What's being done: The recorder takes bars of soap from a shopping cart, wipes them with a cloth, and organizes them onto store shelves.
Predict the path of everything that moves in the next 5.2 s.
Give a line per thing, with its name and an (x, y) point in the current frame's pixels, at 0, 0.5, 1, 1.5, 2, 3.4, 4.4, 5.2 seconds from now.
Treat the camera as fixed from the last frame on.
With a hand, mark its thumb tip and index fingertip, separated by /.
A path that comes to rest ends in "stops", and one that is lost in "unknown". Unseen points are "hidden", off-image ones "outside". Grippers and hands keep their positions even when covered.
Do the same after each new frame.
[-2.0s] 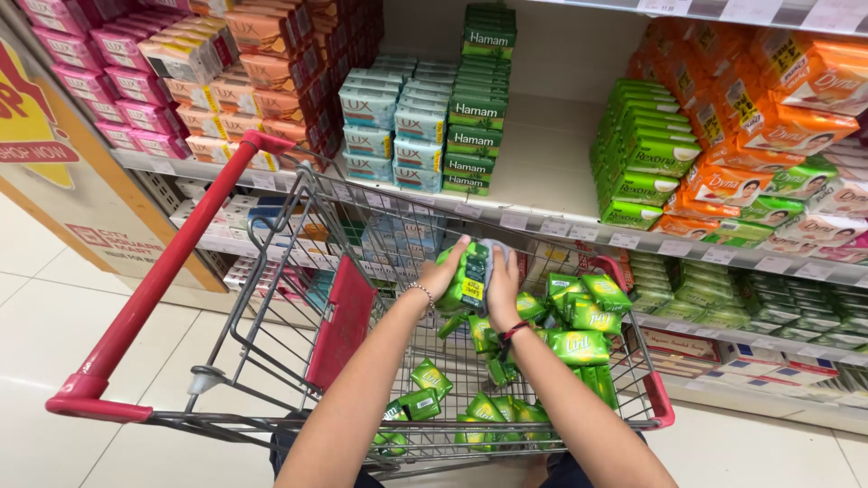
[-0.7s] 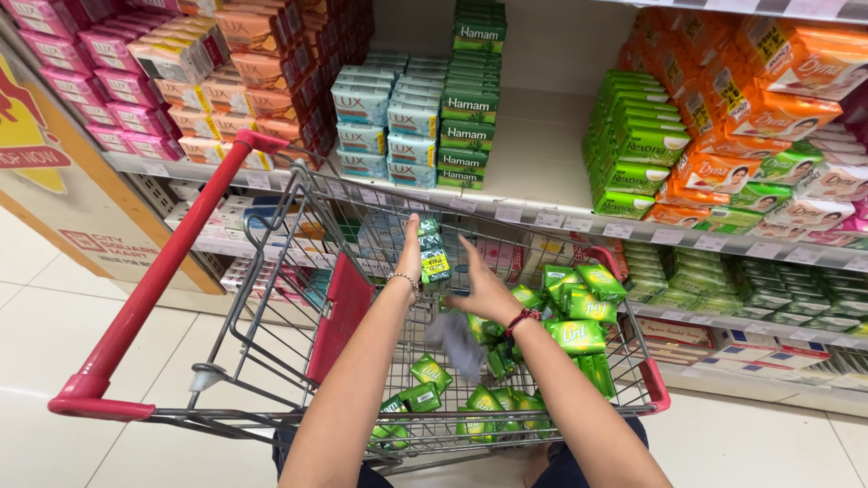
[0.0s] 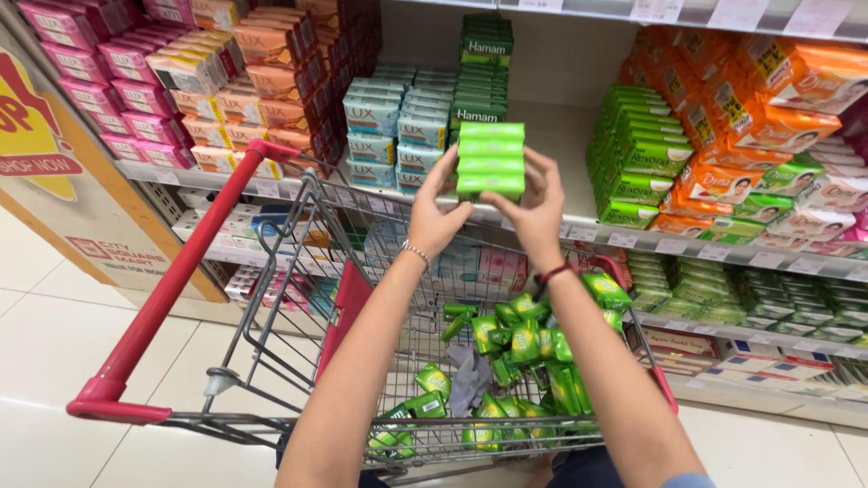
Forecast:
dark green Hamam soap multipack: (491, 160) (485, 83) (487, 79) (483, 95) (483, 95) (479, 71) (485, 85) (479, 100)
left hand: (469, 202)/(456, 145) (459, 108)/(458, 66) (456, 97)/(459, 59) (456, 157)/(462, 119) (424, 278)/(442, 259) (481, 115)/(485, 52) (459, 106)/(453, 55) (423, 259)/(443, 242)
right hand: (482, 195)/(519, 147) (492, 100)/(516, 62) (494, 102)/(519, 66) (505, 176)/(502, 156) (472, 273)/(464, 263) (492, 108)/(532, 38) (500, 110)/(513, 88) (468, 250)/(466, 240)

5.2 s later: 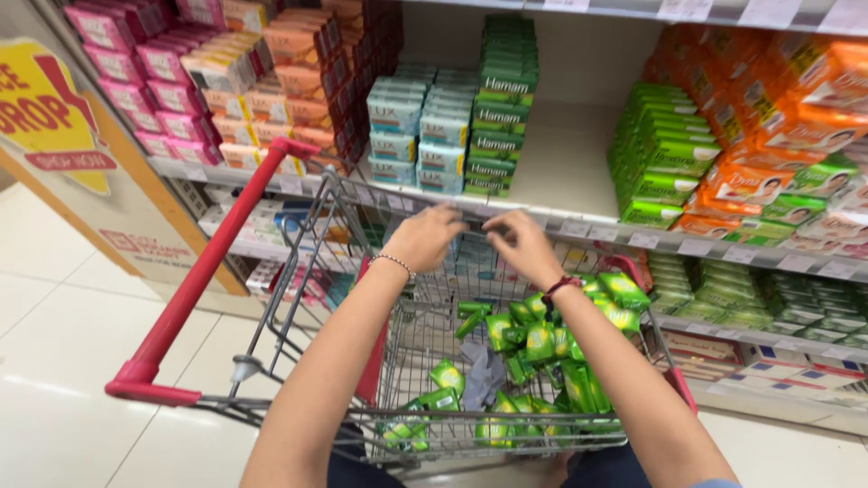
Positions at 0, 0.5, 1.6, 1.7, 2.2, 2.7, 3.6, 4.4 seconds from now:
grey cloth: (481, 375) (468, 377) (543, 297) (543, 300) (534, 298) (514, 197) (475, 231) (510, 225)
green Liril soap multipack: hidden hidden hidden hidden (504, 342) (478, 227) (441, 233) (475, 247)
left hand: (442, 244)/(463, 227) (459, 344)/(460, 322) (514, 367)/(511, 347) (523, 370)/(518, 336) (484, 359)/(496, 331) (486, 215)/(478, 201) (452, 204)/(460, 212) (492, 226)/(462, 237)
right hand: (489, 235)/(487, 226) (475, 387)/(459, 341) (551, 291)/(536, 285) (550, 291)/(537, 282) (544, 291)/(533, 280) (537, 205)/(523, 189) (462, 251)/(477, 227) (509, 232)/(520, 220)

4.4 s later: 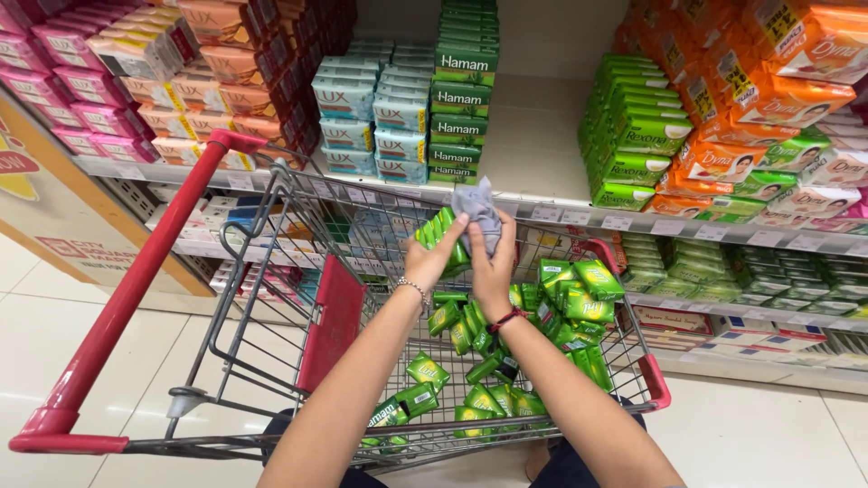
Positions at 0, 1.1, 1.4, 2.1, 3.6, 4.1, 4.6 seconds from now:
grey cloth: (479, 214) (465, 383) stops
green Liril soap multipack: (442, 240) (424, 230) (441, 236) (463, 221) (509, 115) (504, 106) (503, 114)
left hand: (458, 218)/(429, 229) (389, 200)/(424, 210) (404, 212)/(440, 220) (432, 204)/(456, 203) (491, 235)/(471, 187) stops
right hand: (474, 225)/(486, 212) (457, 247)/(451, 231) (442, 274)/(447, 213) (456, 258)/(469, 205) (507, 127)/(511, 102) (495, 120)/(499, 91) (489, 141)/(522, 119)

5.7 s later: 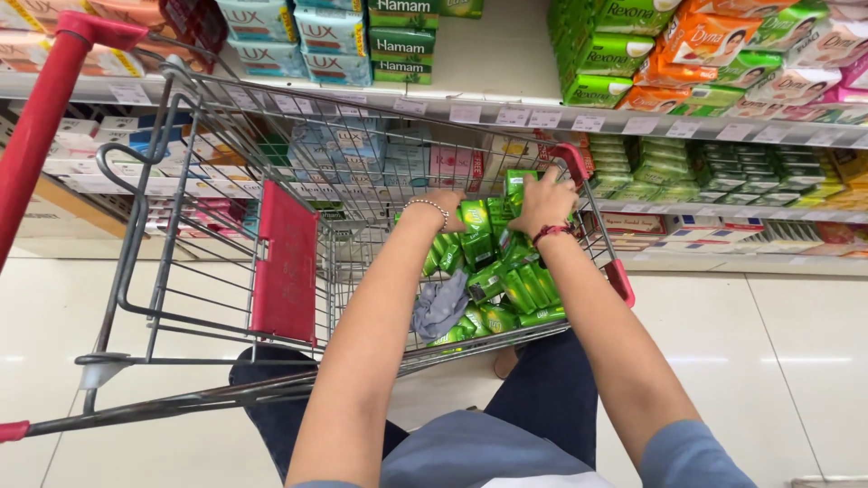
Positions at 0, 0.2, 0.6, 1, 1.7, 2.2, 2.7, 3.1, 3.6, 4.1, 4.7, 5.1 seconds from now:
grey cloth: (439, 305) (439, 305) (442, 320) (501, 275) (516, 238) (477, 109) (444, 120) (435, 116) (451, 127) (427, 120) (482, 115) (463, 116)
green Liril soap multipack: (530, 286) (530, 286) (530, 286) (530, 286) (525, 288) (419, 155) (415, 157) (419, 153) (427, 148) (401, 128) (428, 125) (446, 159)
left hand: (463, 231)/(462, 198) (457, 238)/(456, 206) (441, 318)/(439, 303) (490, 229)/(491, 238) (512, 304)/(497, 259) (433, 163)/(397, 107) (432, 179)/(411, 139) (433, 172)/(413, 130) (434, 172)/(418, 125) (410, 118)/(373, 113) (381, 120)/(397, 110) (418, 123)/(422, 108)
right hand: (515, 226)/(534, 181) (491, 221)/(516, 182) (481, 222)/(481, 206) (512, 187)/(516, 200) (511, 233)/(523, 240) (477, 113)/(461, 117) (447, 136)/(456, 119) (448, 139)/(447, 115) (459, 138)/(463, 120) (443, 162)/(446, 121) (507, 121)/(490, 103) (480, 152)/(485, 124)

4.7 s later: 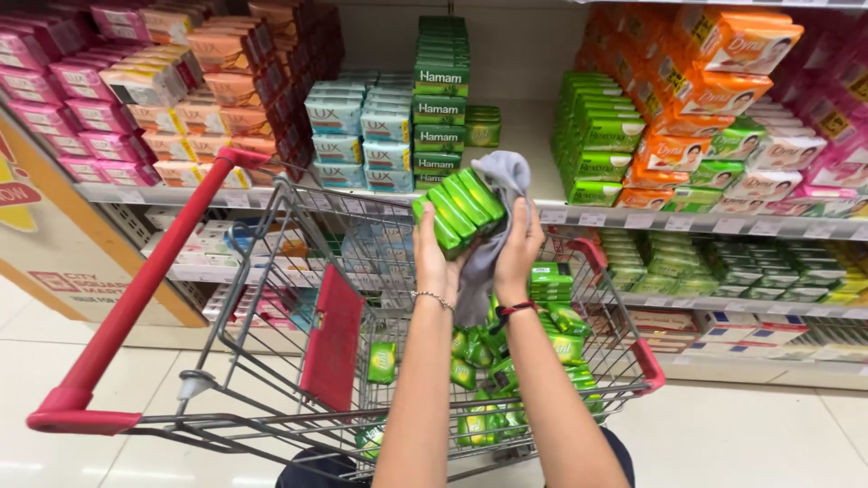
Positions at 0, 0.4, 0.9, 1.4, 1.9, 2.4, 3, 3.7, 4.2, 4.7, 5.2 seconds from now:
grey cloth: (499, 203) (484, 199) (472, 200) (492, 204) (483, 209) (488, 193) (524, 196) (471, 332) stops
green Liril soap multipack: (458, 210) (472, 237) (451, 233) (461, 234) (448, 239) (448, 224) (475, 225) (463, 241) (487, 172) (488, 151) (482, 151)
left hand: (425, 205)/(436, 202) (451, 208)/(454, 202) (436, 206)/(452, 209) (433, 210)/(453, 213) (453, 213)/(453, 220) (428, 213)/(451, 206) (463, 220)/(465, 221) (405, 226)/(438, 217) (443, 203)/(433, 185) (473, 235)/(447, 186) (471, 246)/(445, 192)
right hand: (516, 203)/(504, 194) (495, 219)/(498, 202) (479, 231)/(476, 204) (495, 215)/(492, 197) (481, 223)/(481, 204) (484, 235)/(491, 198) (520, 216)/(531, 191) (495, 229)/(483, 220) (491, 208)/(503, 169) (496, 176)/(500, 148) (488, 171)/(499, 149)

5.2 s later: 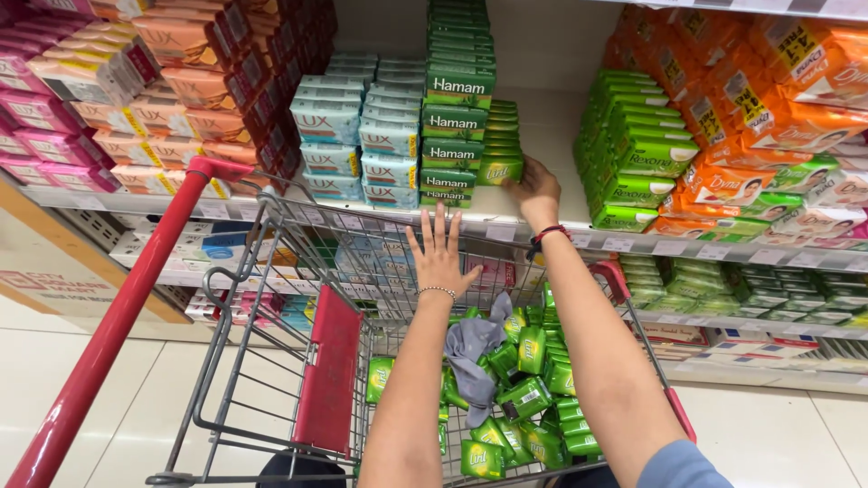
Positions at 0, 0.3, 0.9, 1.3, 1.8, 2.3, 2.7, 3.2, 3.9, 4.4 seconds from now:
grey cloth: (473, 355) (473, 355) (473, 355) (481, 358) (551, 281) (578, 299) (571, 303) (571, 273) (486, 248) (500, 249)
green Liril soap multipack: (569, 305) (569, 305) (569, 305) (569, 305) (569, 305) (569, 305) (547, 289) (534, 255) (463, 262) (473, 259)
left hand: (481, 270)/(454, 209) (482, 273)/(454, 208) (448, 278)/(455, 210) (458, 287)/(459, 213) (532, 297)/(519, 281) (543, 324)/(540, 303) (541, 300)/(535, 284) (520, 246)/(518, 230) (474, 280)/(467, 238) (481, 285)/(470, 244)
right hand: (504, 181)/(518, 154) (505, 173)/(523, 157) (470, 376)/(447, 329) (498, 332)/(473, 334) (577, 281)/(559, 262) (578, 309)/(581, 285) (566, 309)/(577, 307) (568, 271)/(563, 273) (485, 259)/(503, 241) (500, 250)/(512, 239)

